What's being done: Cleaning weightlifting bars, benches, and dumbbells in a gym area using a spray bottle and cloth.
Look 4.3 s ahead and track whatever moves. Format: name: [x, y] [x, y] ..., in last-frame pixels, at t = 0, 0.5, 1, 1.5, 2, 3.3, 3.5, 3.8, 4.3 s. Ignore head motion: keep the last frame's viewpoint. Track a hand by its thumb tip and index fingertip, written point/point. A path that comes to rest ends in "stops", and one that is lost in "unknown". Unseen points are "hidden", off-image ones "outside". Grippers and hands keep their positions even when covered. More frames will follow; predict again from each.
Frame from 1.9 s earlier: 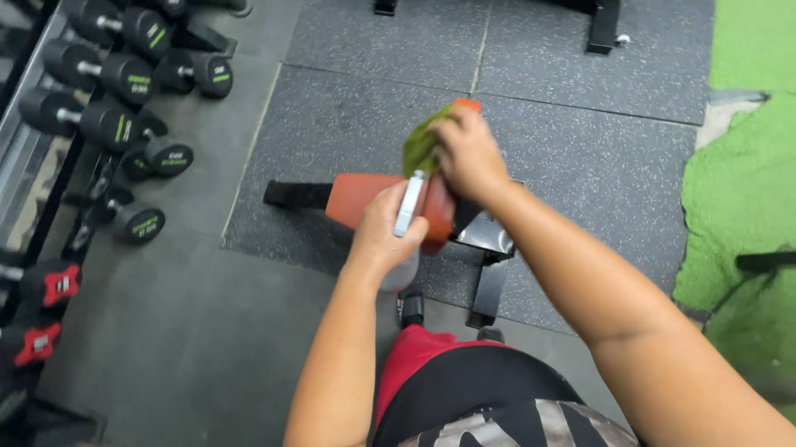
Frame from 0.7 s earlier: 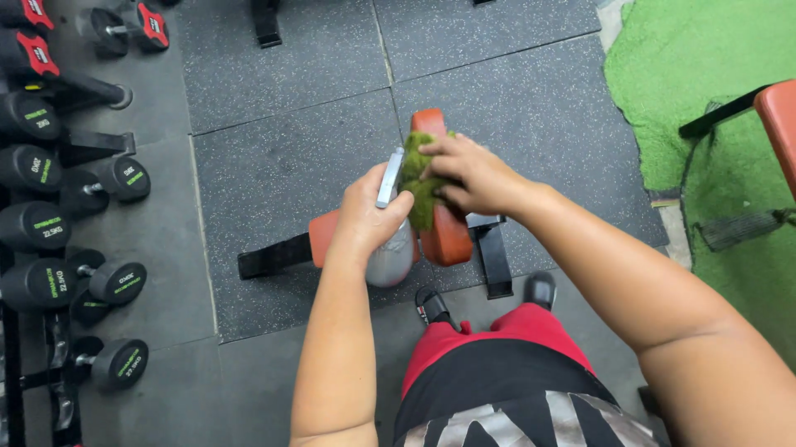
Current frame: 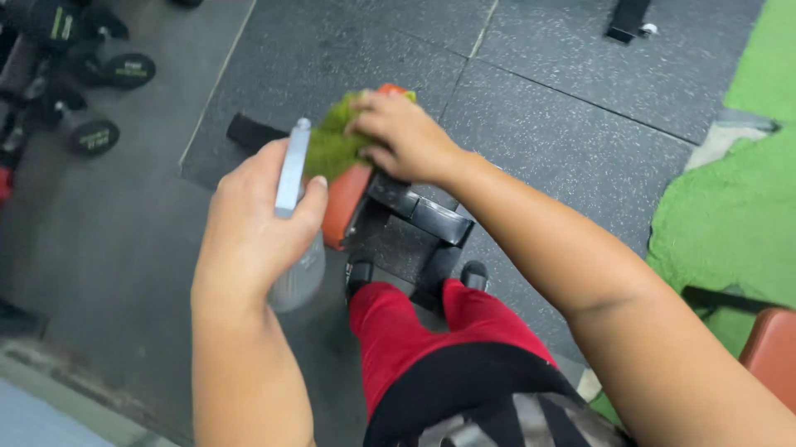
gray spray bottle: [296, 242] [401, 275] [433, 294] [479, 240] [478, 212] [491, 196] [484, 202] [481, 220] [486, 242]
green cleaning cloth: [338, 139] [351, 131] [421, 130] [410, 160] [413, 180] [411, 98] [404, 127] [409, 161] [416, 188]
left hand: [317, 180]/[304, 147] [412, 235]/[391, 208] [443, 263]/[423, 233] [472, 202]/[446, 189] [463, 185]/[442, 180] [479, 167]/[456, 162] [472, 175]/[448, 168] [469, 198]/[446, 191] [472, 226]/[451, 218]
right hand: [367, 156]/[353, 133] [387, 127]/[384, 113] [417, 147]/[414, 136] [410, 175]/[401, 163] [406, 185]/[404, 183] [422, 106]/[406, 79] [414, 131]/[400, 122] [407, 153]/[400, 154] [417, 184]/[409, 182]

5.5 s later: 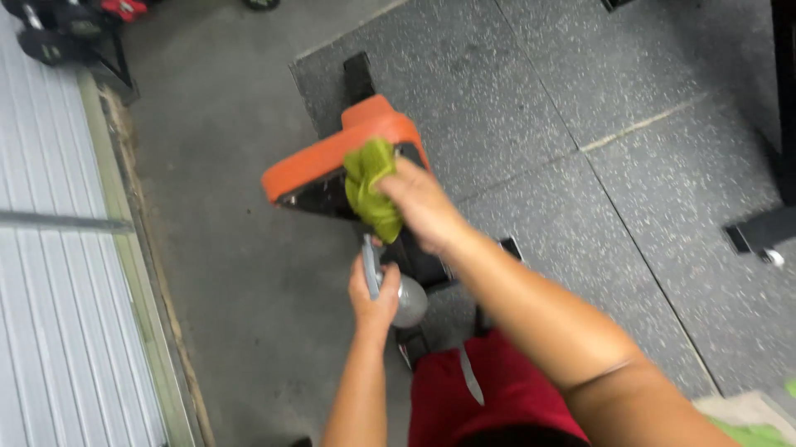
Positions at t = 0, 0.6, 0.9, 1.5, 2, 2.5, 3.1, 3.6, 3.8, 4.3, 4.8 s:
gray spray bottle: [399, 294] [354, 289] [312, 191] [329, 150] stops
green cleaning cloth: [373, 186] [406, 240] [396, 192] [410, 210] [418, 210] [415, 268] [375, 303] [388, 299] [392, 293] [408, 240] [411, 270]
left hand: [393, 266]/[377, 243] [344, 264]/[334, 234] [282, 155]/[251, 110] [339, 150]/[236, 93] [401, 234]/[393, 220] [371, 237]/[378, 228] [382, 283]/[387, 263] [339, 274]/[344, 264] [307, 270]/[296, 216] [378, 271]/[360, 229] [356, 237]/[355, 216]
right hand: [382, 181]/[367, 171] [440, 206]/[411, 193] [429, 166]/[399, 145] [478, 151]/[400, 145] [445, 178]/[423, 171] [435, 236]/[443, 232] [417, 279]/[401, 253] [453, 280]/[463, 266] [430, 290]/[425, 249] [450, 249]/[467, 237] [427, 258]/[429, 217]

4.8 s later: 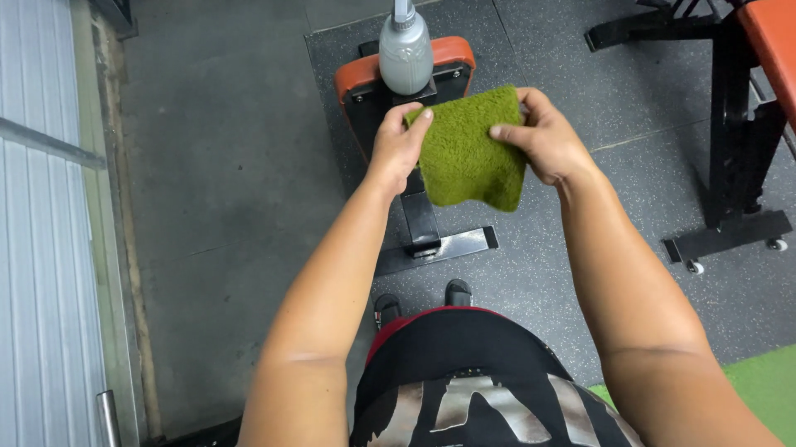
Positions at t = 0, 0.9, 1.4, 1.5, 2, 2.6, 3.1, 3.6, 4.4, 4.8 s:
gray spray bottle: [404, 48] [404, 48] [412, 58] [411, 58] [365, 183] [383, 212] [392, 233] [401, 256] [409, 261] [424, 261]
green cleaning cloth: [470, 149] [471, 132] [505, 109] [524, 117] [417, 104] [417, 134] [423, 155] [415, 193] [417, 216] [446, 237]
left hand: [431, 113]/[423, 106] [438, 101]/[414, 89] [441, 21]/outside [424, 19]/outside [375, 145]/[364, 114] [390, 184]/[378, 160] [394, 209]/[383, 195] [400, 234]/[390, 224] [411, 234]/[404, 230] [424, 232]/[417, 234]
right hand: [495, 128]/[498, 99] [493, 133]/[497, 120] [555, 94]/[524, 83] [577, 104]/[538, 92] [399, 125]/[426, 104] [402, 146]/[419, 135] [402, 165]/[418, 159] [408, 203]/[412, 192] [418, 236]/[409, 225] [450, 254]/[442, 240]

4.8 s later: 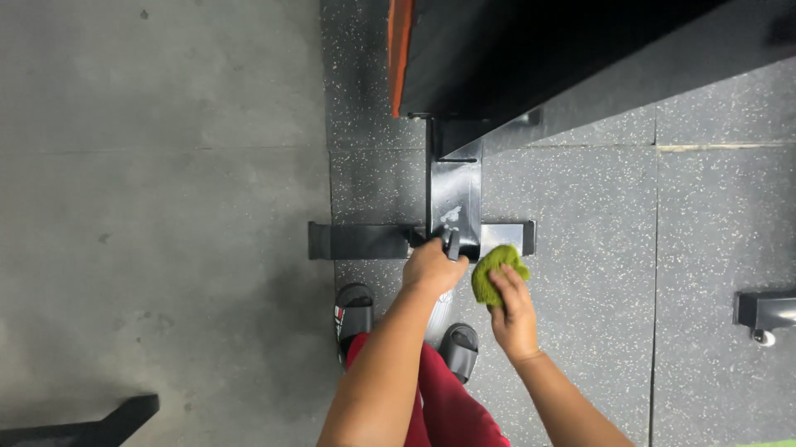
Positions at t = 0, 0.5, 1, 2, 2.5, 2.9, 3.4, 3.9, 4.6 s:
gray spray bottle: [442, 296] [412, 291] [391, 294] [432, 334] [479, 369] [472, 337] [474, 288] [459, 334] [448, 325]
green cleaning cloth: [498, 272] [437, 219] [415, 135] [455, 179] [494, 273] [478, 255] [450, 144] [472, 266] [449, 248]
left hand: [463, 257]/[445, 250] [428, 269]/[413, 251] [404, 261]/[390, 244] [443, 303]/[427, 284] [491, 324]/[467, 297] [492, 302]/[478, 281] [486, 255]/[475, 239] [465, 304]/[459, 283] [454, 309]/[450, 290]
right hand: [497, 304]/[490, 276] [434, 257]/[417, 229] [407, 180]/[416, 161] [444, 208]/[437, 175] [494, 280]/[497, 264] [480, 262]/[478, 250] [461, 134]/[455, 124] [466, 285]/[477, 257] [448, 266]/[452, 244]

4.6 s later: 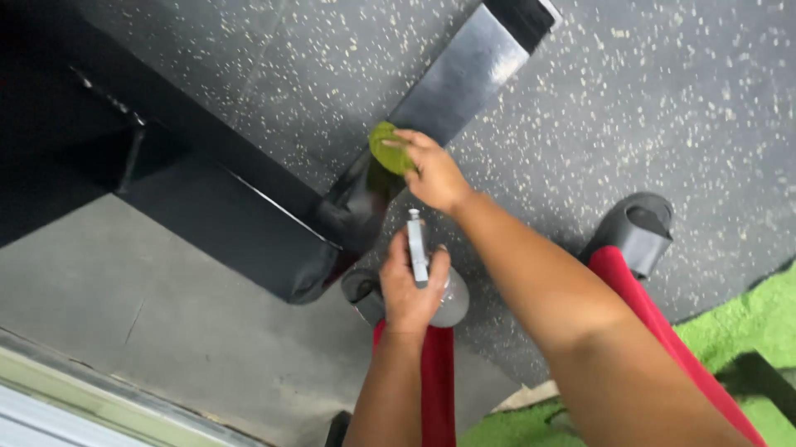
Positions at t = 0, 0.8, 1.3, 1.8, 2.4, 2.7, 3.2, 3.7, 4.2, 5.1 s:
gray spray bottle: [440, 286] [456, 249] [511, 185] [508, 178] [512, 278] [512, 278] [424, 329] [376, 333] [374, 334] [446, 386]
green cleaning cloth: [389, 148] [405, 116] outside outside [462, 145] [504, 57] [365, 211] [307, 239] [331, 251] [431, 211]
left hand: [440, 250]/[418, 224] [459, 214]/[437, 196] [522, 140]/[495, 119] [524, 134]/[500, 111] [504, 243]/[472, 225] [501, 238]/[468, 222] [409, 302]/[394, 293] [356, 308]/[342, 301] [351, 313]/[336, 308] [417, 357]/[395, 339]
right hand: [412, 171]/[387, 139] [424, 162]/[394, 132] [507, 24]/outside [526, 30]/outside [489, 181]/[456, 150] [518, 98]/[484, 62] [393, 231]/[356, 218] [340, 253]/[304, 256] [359, 262]/[342, 267] [445, 218]/[425, 195]

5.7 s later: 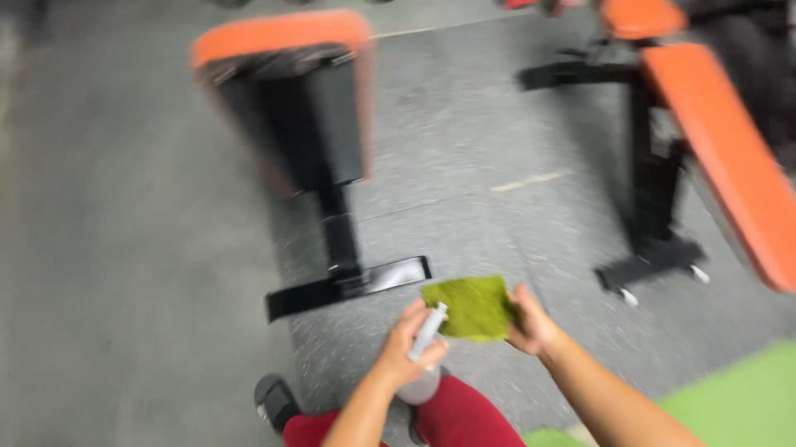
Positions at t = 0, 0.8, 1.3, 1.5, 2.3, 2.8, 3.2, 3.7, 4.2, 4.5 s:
gray spray bottle: [422, 368] [693, 213] outside outside outside outside outside outside outside outside
green cleaning cloth: [470, 308] [765, 202] outside outside outside outside outside outside outside outside
left hand: [443, 343]/[440, 315] [709, 236]/[737, 206] outside outside outside outside outside outside outside outside
right hand: [522, 287]/[477, 292] [784, 204]/[777, 191] outside outside outside outside outside outside outside outside

